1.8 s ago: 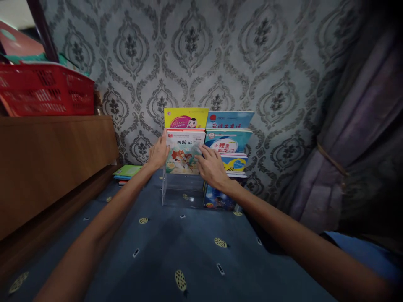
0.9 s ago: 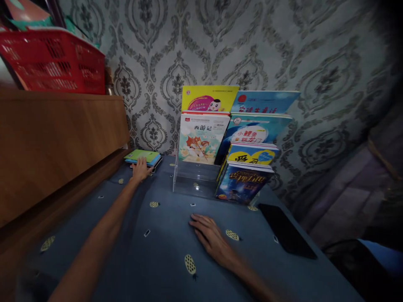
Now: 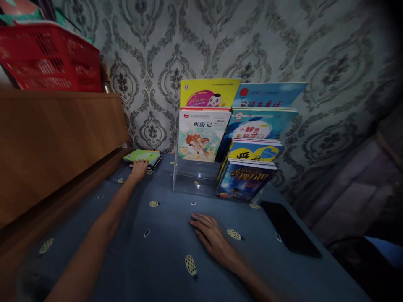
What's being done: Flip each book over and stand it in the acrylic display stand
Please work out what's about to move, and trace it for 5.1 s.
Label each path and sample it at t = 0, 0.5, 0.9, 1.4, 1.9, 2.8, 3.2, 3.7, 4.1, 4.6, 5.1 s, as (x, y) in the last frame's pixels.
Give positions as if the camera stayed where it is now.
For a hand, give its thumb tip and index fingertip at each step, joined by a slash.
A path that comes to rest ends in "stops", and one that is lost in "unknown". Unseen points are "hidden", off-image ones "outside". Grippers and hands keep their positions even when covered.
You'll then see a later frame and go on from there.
green book with boy playing guitar on cover: (142, 157) (140, 174) (149, 207) (156, 211) (187, 231) (192, 234) stops
left hand: (145, 166)/(147, 163) (139, 190)/(145, 188) (161, 226)/(160, 222) (147, 207)/(144, 196) (175, 221)/(172, 206) (180, 217)/(182, 207) (191, 224)/(196, 214) (191, 224)/(195, 214) (206, 236)/(210, 223) (213, 275)/(227, 269) (201, 263)/(210, 234)
right hand: (198, 230)/(189, 221) (197, 230)/(189, 222) (196, 230)/(188, 222) (197, 228)/(189, 217) (197, 231)/(188, 225) (197, 236)/(189, 226) (198, 236)/(191, 219) (219, 237)/(212, 223) (222, 235)/(211, 222) (221, 236)/(213, 224) (219, 238)/(212, 223)

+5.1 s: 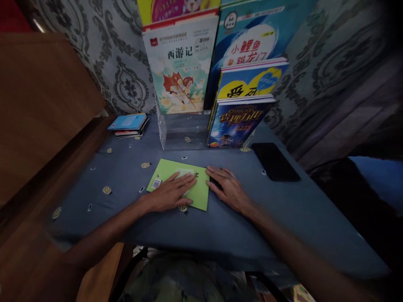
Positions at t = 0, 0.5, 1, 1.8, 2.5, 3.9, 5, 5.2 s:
green book with boy playing guitar on cover: (180, 184) (182, 183) (179, 184) (178, 205) (191, 214) (190, 185) stops
left hand: (192, 202)/(199, 180) (165, 186)/(165, 166) (184, 221)/(183, 184) (182, 254)/(196, 214) (158, 202)/(169, 200) (173, 174)/(171, 157) (209, 230)/(224, 209) (206, 235)/(222, 218)
right hand: (208, 182)/(202, 171) (208, 182)/(202, 172) (207, 182)/(202, 172) (210, 226)/(205, 215) (202, 213)/(195, 210) (183, 173)/(181, 160) (200, 164)/(192, 159) (200, 166)/(192, 160)

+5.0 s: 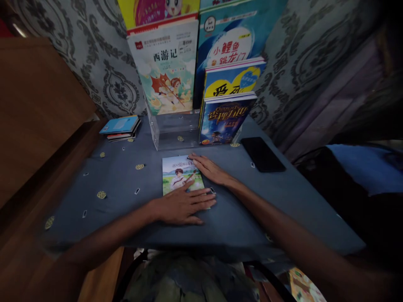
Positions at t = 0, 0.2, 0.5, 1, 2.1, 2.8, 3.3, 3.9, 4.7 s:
green book with boy playing guitar on cover: (183, 181) (183, 181) (183, 182) (182, 181) (184, 183) (178, 160) (181, 158) (164, 95) (166, 100)
left hand: (204, 224)/(217, 203) (202, 230)/(216, 211) (196, 238)/(210, 210) (178, 199)/(179, 176) (170, 177)/(171, 169) (161, 170)/(169, 155) unknown
right hand: (193, 162)/(185, 157) (192, 163)/(186, 158) (189, 171)/(185, 161) (179, 186)/(174, 172) (187, 182)/(188, 166) (194, 166)/(196, 147) (197, 162)/(195, 151) (185, 100)/(179, 93) (182, 105)/(178, 102)

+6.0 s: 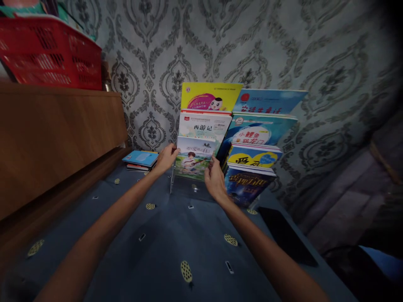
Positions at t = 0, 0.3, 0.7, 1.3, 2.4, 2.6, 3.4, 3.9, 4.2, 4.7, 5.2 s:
blue book with girl in hat on cover: (140, 158) (140, 158) (140, 158) (140, 158) (142, 157) (140, 160) (145, 205) (189, 241) (190, 237) stops
left hand: (177, 150)/(177, 152) (177, 150)/(177, 152) (178, 150)/(177, 152) (178, 158)/(178, 157) (152, 169)/(149, 164) (147, 170)/(146, 167) (141, 227)/(152, 219) (165, 275)/(186, 283) (164, 245)/(181, 243) (171, 223)/(177, 213) (178, 218)/(181, 207)
right hand: (207, 169)/(210, 154) (204, 169)/(206, 156) (203, 169)/(206, 156) (208, 176)/(207, 162) (197, 221)/(189, 214) (196, 222)/(188, 216) (195, 223)/(187, 218) (202, 220)/(194, 213) (189, 224)/(180, 214) (180, 219)/(180, 206) (201, 215)/(194, 205)

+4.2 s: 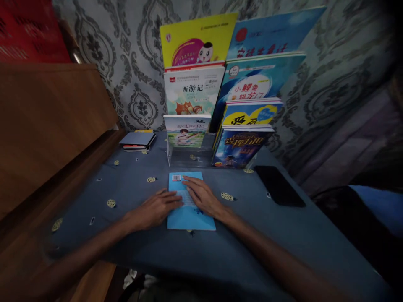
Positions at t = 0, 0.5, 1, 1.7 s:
left hand: (168, 209)/(183, 205) (173, 191)/(178, 183) (178, 186)/(181, 177) (201, 213)/(214, 213)
right hand: (188, 189)/(180, 182) (180, 186)/(179, 176) (199, 180)/(192, 173) (200, 179)/(194, 171)

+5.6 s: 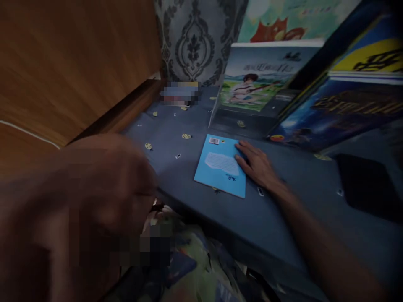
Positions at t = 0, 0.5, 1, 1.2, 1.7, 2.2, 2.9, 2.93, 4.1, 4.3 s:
blue book with girl in hat on cover: (222, 164) (222, 164) (222, 164) (222, 164) (222, 165) (211, 208) (245, 148) (244, 148) (234, 164) (234, 164)
right hand: (236, 157)/(232, 145) (236, 157)/(233, 147) (236, 157)/(234, 147) (237, 157)/(233, 147) (237, 158)/(233, 147) (233, 225)/(232, 192) (274, 157)/(265, 159) (274, 153)/(265, 157) (227, 147)/(225, 137) (232, 149)/(232, 139)

